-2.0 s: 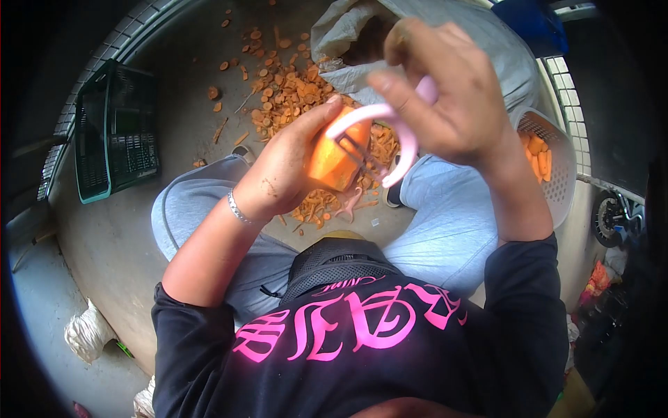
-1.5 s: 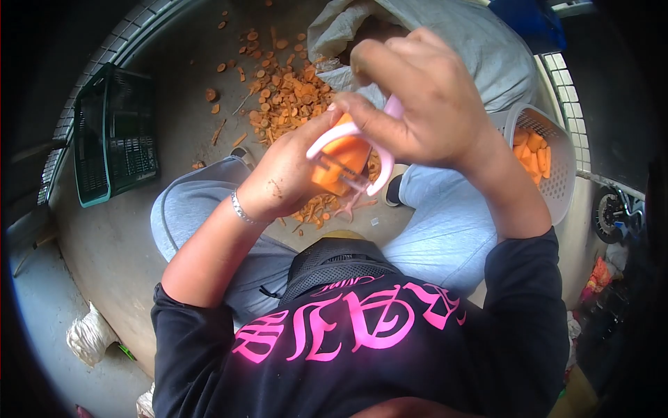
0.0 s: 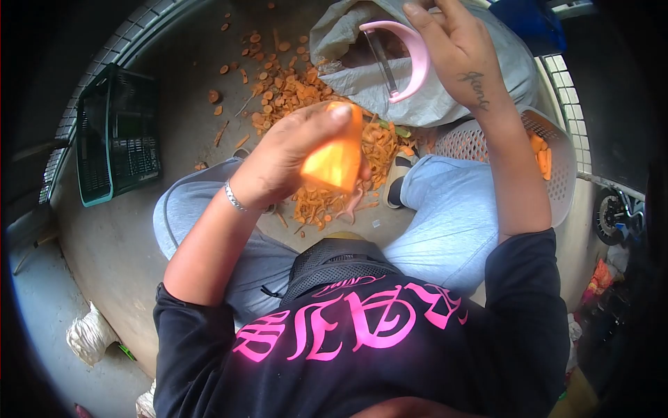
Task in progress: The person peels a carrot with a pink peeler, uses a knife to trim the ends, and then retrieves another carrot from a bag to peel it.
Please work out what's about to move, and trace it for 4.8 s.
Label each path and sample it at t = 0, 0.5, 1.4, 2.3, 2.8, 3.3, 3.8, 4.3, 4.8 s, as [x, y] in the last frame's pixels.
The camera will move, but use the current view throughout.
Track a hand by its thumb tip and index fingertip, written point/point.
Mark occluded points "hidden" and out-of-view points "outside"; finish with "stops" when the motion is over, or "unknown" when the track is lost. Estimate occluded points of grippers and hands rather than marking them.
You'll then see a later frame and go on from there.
pink Y-shaped peeler: [414, 40] [403, 56] [393, 62] [367, 130] [417, 42] [377, 64] [406, 96] [560, 149] [371, 127]
smaller peeled carrot: [334, 148] [316, 125] [326, 144] [331, 133] [330, 145] [324, 122] [377, 123] [529, 180] hidden
left hand: [343, 98]/[363, 129] [310, 83]/[344, 106] [320, 93]/[356, 127] [332, 100]/[350, 111] [323, 84]/[356, 115] [338, 140]/[323, 107] [378, 149]/[347, 67] [343, 147]/[324, 126] [337, 153]/[333, 135]
right hand: [411, 8]/[421, 16] [395, 28]/[408, 33] [378, 35]/[396, 26] [342, 102]/[353, 71] [409, 17]/[427, 15] [365, 75]/[389, 67] [379, 130]/[387, 82] [544, 148]/[551, 134] [384, 131]/[386, 126]

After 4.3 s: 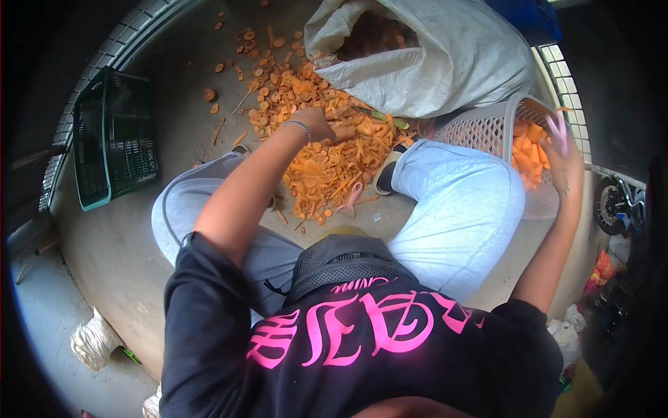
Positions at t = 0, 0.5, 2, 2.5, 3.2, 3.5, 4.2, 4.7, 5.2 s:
pink Y-shaped peeler: [561, 136] [369, 120] [371, 137] stops
large thick carrot: [339, 133] [342, 133] [327, 106] [318, 95] [291, 69] [298, 53] [312, 107] [318, 116] [309, 87]
green-handled knife: [379, 115] hidden [355, 79] [347, 80] [358, 118] [368, 66] [348, 80] [346, 89] [343, 86]
left hand: [341, 140]/[321, 119] [335, 147]/[331, 129] [335, 143]/[341, 100] [329, 132]/[330, 109] [319, 77]/[292, 49] [260, 41]/[297, 42] [318, 144]/[330, 99] [321, 151]/[332, 108] [329, 110]/[321, 75]
right hand: [544, 135]/[551, 120] [382, 123]/[383, 118] [329, 130]/[361, 88] [315, 110]/[341, 93] [322, 82]/[319, 89] [333, 77]/[335, 63] [330, 140]/[353, 86] [325, 149]/[345, 87] [315, 113]/[340, 90]

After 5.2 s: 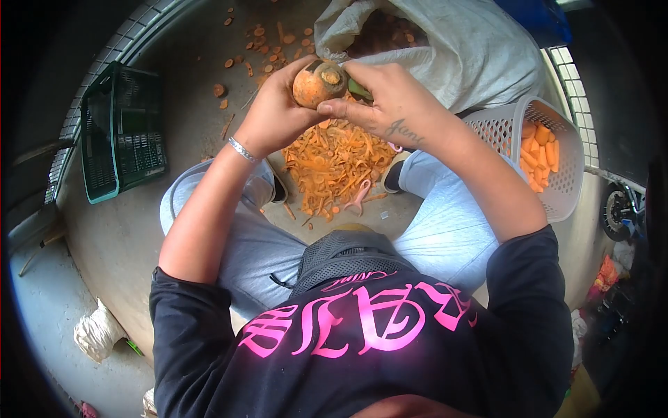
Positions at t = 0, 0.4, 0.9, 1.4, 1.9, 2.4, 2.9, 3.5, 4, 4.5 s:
pink Y-shaped peeler: [396, 146] [396, 146] [396, 146] [396, 146] [396, 146] [396, 146] [374, 126] [447, 19] [364, 99] [378, 100]
large thick carrot: [318, 85] [328, 65] [333, 50] [328, 49] [318, 55] [323, 65] [334, 87] [336, 90] [336, 99] [342, 101]
green-handled knife: [353, 86] hidden hidden hidden [393, 40] [352, 109] [311, 147] stops
left hand: [338, 108]/[331, 73] [331, 80]/[318, 59] [328, 63]/[319, 45] [333, 68]/[317, 47] [333, 37]/[322, 34] [311, 27]/[321, 44] [323, 69]/[324, 76] [327, 55]/[355, 82] [329, 68]/[350, 94] [335, 69]/[356, 96]
right hand: [324, 111]/[350, 88] [327, 72]/[350, 85] [341, 50]/[356, 77] [346, 44]/[362, 73] [375, 52]/[368, 43] [359, 110]/[361, 106] [382, 140]/[381, 137] [476, 21]/[471, 13] [375, 49]/[401, 50] [371, 52]/[395, 53]

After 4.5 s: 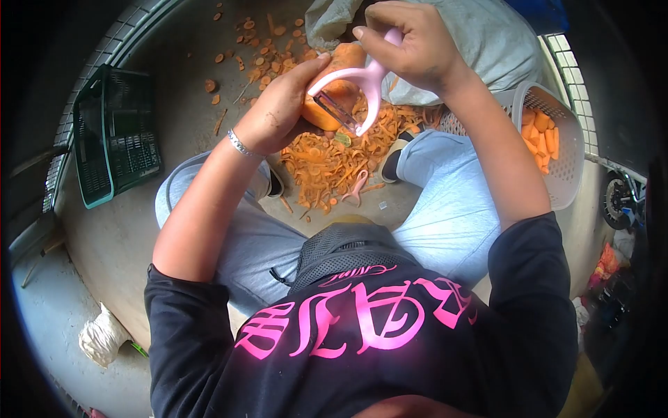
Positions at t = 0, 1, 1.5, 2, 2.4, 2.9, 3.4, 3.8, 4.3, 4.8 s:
pink Y-shaped peeler: [369, 77] [398, 74] [435, 10] [411, 80] [434, 11] [406, 84] [421, 14] [395, 91] [427, 11] [397, 92]
large thick carrot: [334, 89] [334, 103] [335, 104] [341, 107] [339, 104] [340, 106] [332, 113] [334, 107] [339, 118] [340, 104]
left hand: [325, 56]/[349, 82] [324, 65]/[355, 83] [321, 60]/[363, 86] [334, 62]/[368, 90] [327, 60]/[365, 88] [332, 66]/[368, 81] [315, 62]/[359, 90] [332, 66]/[367, 78] [324, 64]/[372, 93] [331, 61]/[371, 74]
right hand: [362, 35]/[388, 36] [371, 34]/[388, 31] outside [381, 40]/[404, 37] outside/[457, 1] [386, 37]/[411, 35] outside/[440, 3] [388, 41]/[417, 39] outside/[457, 1] [390, 45]/[418, 39]

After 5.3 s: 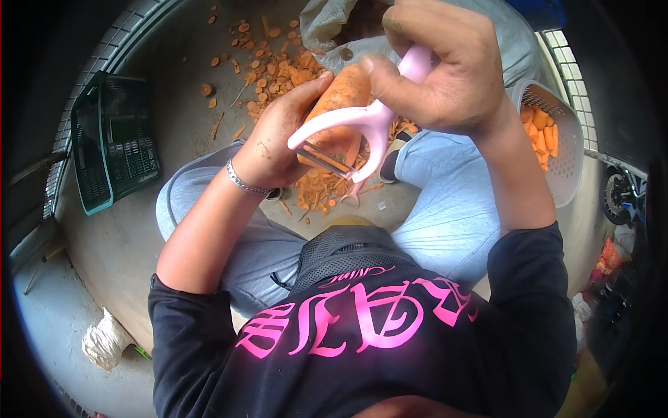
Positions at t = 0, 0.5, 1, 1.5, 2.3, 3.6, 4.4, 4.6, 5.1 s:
pink Y-shaped peeler: [374, 119] [378, 111] [420, 19] [385, 115] [407, 38] [419, 29] [385, 86] [406, 30] [407, 53]
large thick carrot: [335, 117] [334, 119] [329, 136] [331, 118] [332, 138] [328, 129] [333, 143] [331, 135] [328, 136]
left hand: [333, 86]/[362, 82] [326, 85]/[362, 84] [312, 75]/[361, 108] [320, 69]/[371, 84] [317, 82]/[368, 111] [318, 74]/[371, 105] [327, 88]/[359, 105] [320, 81]/[362, 108] [314, 78]/[359, 113]
right hand: [380, 62]/[401, 49] [384, 57]/[413, 46] outside/[454, 5] [384, 55]/[415, 45] [410, 9]/[438, 13] [415, 4]/[448, 11] [383, 36]/[414, 34] outside/[434, 7] [407, 12]/[442, 17]

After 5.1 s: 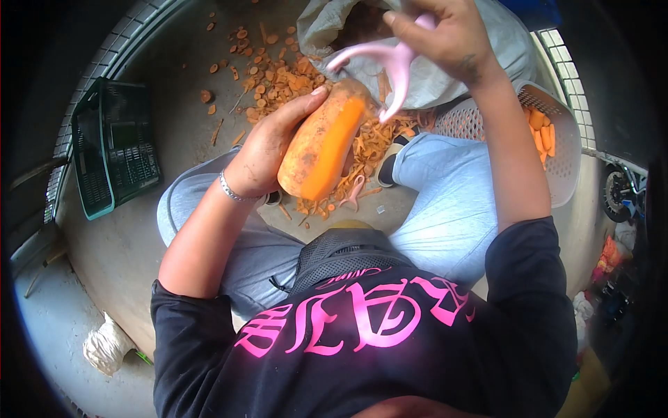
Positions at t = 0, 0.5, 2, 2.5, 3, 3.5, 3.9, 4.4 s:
pink Y-shaped peeler: [397, 59] [383, 112] [369, 137] [399, 29] [373, 134] [372, 128] [389, 41] [400, 87]
large thick carrot: [323, 141] [317, 127] [332, 132] [319, 137] [319, 123] [324, 125] [319, 147] [314, 139]
left hand: [308, 85]/[352, 119] [299, 75]/[352, 91] [321, 81]/[356, 93] [298, 75]/[350, 104] [312, 84]/[352, 85] [318, 87]/[358, 90] [303, 88]/[351, 114] [291, 71]/[351, 93]
right hand: [396, 19]/[431, 21] [379, 52]/[416, 46] [367, 77]/[393, 61] [406, 1]/[427, 10] [374, 69]/[414, 59] [369, 71]/[400, 59] [394, 8]/[421, 17] [398, 32]/[442, 37]

